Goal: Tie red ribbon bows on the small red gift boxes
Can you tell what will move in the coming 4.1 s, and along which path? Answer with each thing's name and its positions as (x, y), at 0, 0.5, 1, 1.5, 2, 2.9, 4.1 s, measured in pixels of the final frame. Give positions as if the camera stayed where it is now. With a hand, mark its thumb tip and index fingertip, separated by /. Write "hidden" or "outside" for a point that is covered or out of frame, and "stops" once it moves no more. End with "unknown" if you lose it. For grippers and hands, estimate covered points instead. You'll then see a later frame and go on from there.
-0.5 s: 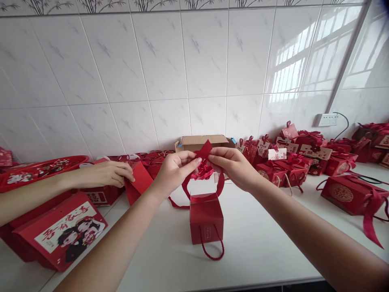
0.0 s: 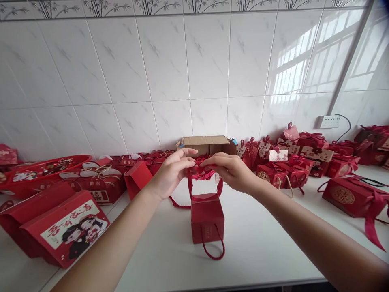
small red gift box with red cord handles: (207, 219) (207, 219) (207, 218) (210, 218) (210, 217) (211, 221) (211, 228)
red satin ribbon: (201, 170) (203, 167) (208, 204) (207, 204) (209, 204) (209, 210) (214, 200)
left hand: (196, 162)/(199, 153) (192, 158)/(191, 143) (153, 211)/(162, 204) (201, 205)/(196, 196) (202, 208)/(187, 214) (199, 208)/(188, 216) (209, 195)/(204, 185)
right hand: (212, 166)/(198, 168) (219, 163)/(207, 157) (267, 212)/(268, 223) (218, 195)/(218, 201) (220, 200)/(231, 213) (225, 207)/(237, 222) (213, 201)/(213, 208)

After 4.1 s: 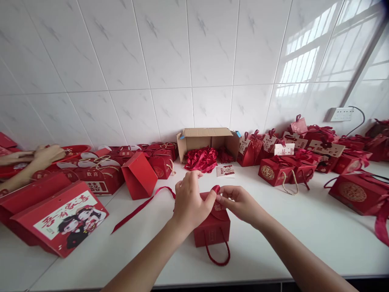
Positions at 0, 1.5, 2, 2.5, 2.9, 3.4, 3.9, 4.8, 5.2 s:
red satin ribbon: (216, 195) (198, 202) (212, 191) (206, 197) (203, 199) (204, 197) (207, 195) (214, 210) (213, 210)
left hand: (209, 189)/(205, 178) (200, 199)/(198, 216) (213, 179)/(214, 181) (204, 198)/(199, 203) (201, 200)/(197, 203) (203, 197)/(197, 198) (207, 201)/(206, 201) (208, 204)/(209, 205) (203, 203)/(209, 206)
right hand: (214, 196)/(214, 203) (206, 200)/(204, 203) (208, 196)/(217, 208) (208, 193)/(217, 192) (206, 203)/(202, 198) (206, 198)/(206, 211) (209, 192)/(210, 213) (228, 219)/(220, 202) (216, 201)/(205, 201)

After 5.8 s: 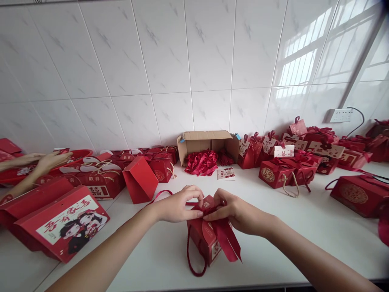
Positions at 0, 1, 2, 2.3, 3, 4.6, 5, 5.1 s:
red gift box with cartoon couple: (66, 222) (66, 222) (66, 222) (66, 222) (70, 221) hidden (96, 211) (99, 209)
left hand: (202, 214)/(201, 210) (207, 205)/(199, 213) (214, 214)/(208, 210) (215, 216)/(208, 213) (89, 223)/(66, 211) unknown
right hand: (218, 216)/(203, 221) (219, 214)/(208, 223) (222, 196)/(233, 196) (223, 198)/(234, 200) (239, 194)/(233, 200) (238, 193)/(233, 202) (236, 193)/(232, 202) (234, 196)/(230, 204)

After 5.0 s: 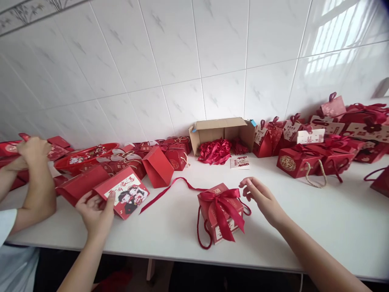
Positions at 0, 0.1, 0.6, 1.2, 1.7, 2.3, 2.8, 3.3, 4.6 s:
small red gift box with red cord handles: (220, 216) (220, 216) (222, 216) (221, 216) (220, 216) (220, 212) (292, 142) (332, 138) (328, 137)
red satin ribbon: (218, 200) (218, 200) (216, 198) (215, 200) (216, 202) (218, 198) (284, 126) (334, 124) (332, 123)
red satin ribbon: (172, 182) (172, 182) (172, 182) (172, 182) (172, 182) (172, 182) (177, 176) (177, 176) (223, 190)
plain red folded box: (158, 167) (158, 167) (158, 167) (158, 167) (158, 167) (158, 167) (158, 167) (158, 167) (146, 165)
left hand: (114, 192)/(88, 194) (118, 195)/(87, 197) (207, 201)/(206, 197) (213, 190)/(204, 198) (210, 191)/(201, 199) (192, 176)/(195, 177) (196, 179)/(196, 181) (196, 180)/(196, 181) (176, 178)/(174, 175)
right hand: (246, 179)/(242, 189) (244, 182)/(240, 190) (222, 194)/(213, 189) (221, 196)/(212, 198) (220, 196)/(214, 200) (246, 232)/(230, 177) (293, 153)/(305, 131) (325, 134)/(381, 123) (264, 152)/(263, 162)

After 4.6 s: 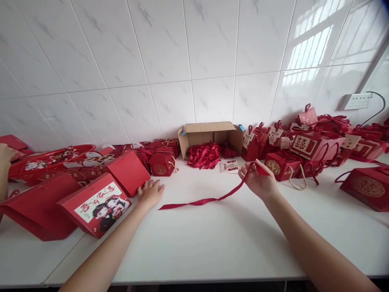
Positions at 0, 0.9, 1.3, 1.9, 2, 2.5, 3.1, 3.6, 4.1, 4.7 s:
red satin ribbon: (216, 200) (224, 203) (226, 203) (230, 208) (231, 207) (238, 209) (259, 176) (236, 151) (218, 181) (219, 186)
small red gift box with gold rope handles: (162, 164) (186, 172) (206, 193) (212, 198) (212, 200) (213, 201) stops
left hand: (163, 185)/(161, 182) (180, 175)/(176, 164) (195, 199)/(200, 177) (208, 198)/(211, 175) (210, 196)/(215, 180) (215, 183)/(216, 186) (205, 172)/(203, 158) (191, 180)/(190, 172) stops
right hand: (255, 160)/(254, 169) (235, 170)/(233, 170) (230, 175)/(229, 183) (232, 179)/(235, 187) (233, 180)/(235, 186) (231, 180)/(233, 188) (238, 148)/(242, 146) (224, 148)/(234, 146) (209, 180)/(212, 176) (202, 180)/(208, 176)

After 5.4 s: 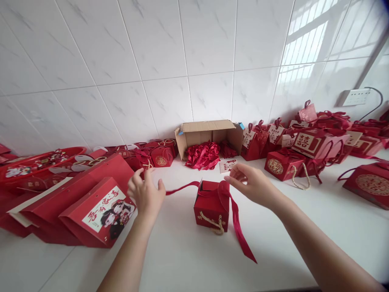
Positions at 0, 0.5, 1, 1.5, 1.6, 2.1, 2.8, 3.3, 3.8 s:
red satin ribbon: (222, 189) (226, 193) (230, 193) (219, 186) (218, 185) (216, 187) (213, 197) (213, 200) (211, 157)
left hand: (162, 177)/(158, 170) (197, 194)/(191, 204) (191, 210)/(192, 221) (185, 182)/(186, 178) (182, 177)/(178, 182) (172, 153)/(178, 158) (176, 137)/(183, 142) (185, 132)/(193, 138) (213, 149)/(210, 168)
right hand: (224, 178)/(231, 181) (232, 196)/(238, 201) (238, 201)/(240, 220) (245, 181)/(238, 178) (247, 176)/(241, 174) (245, 153)/(239, 150) (244, 132)/(235, 135) (240, 127)/(226, 134) (216, 147)/(208, 148)

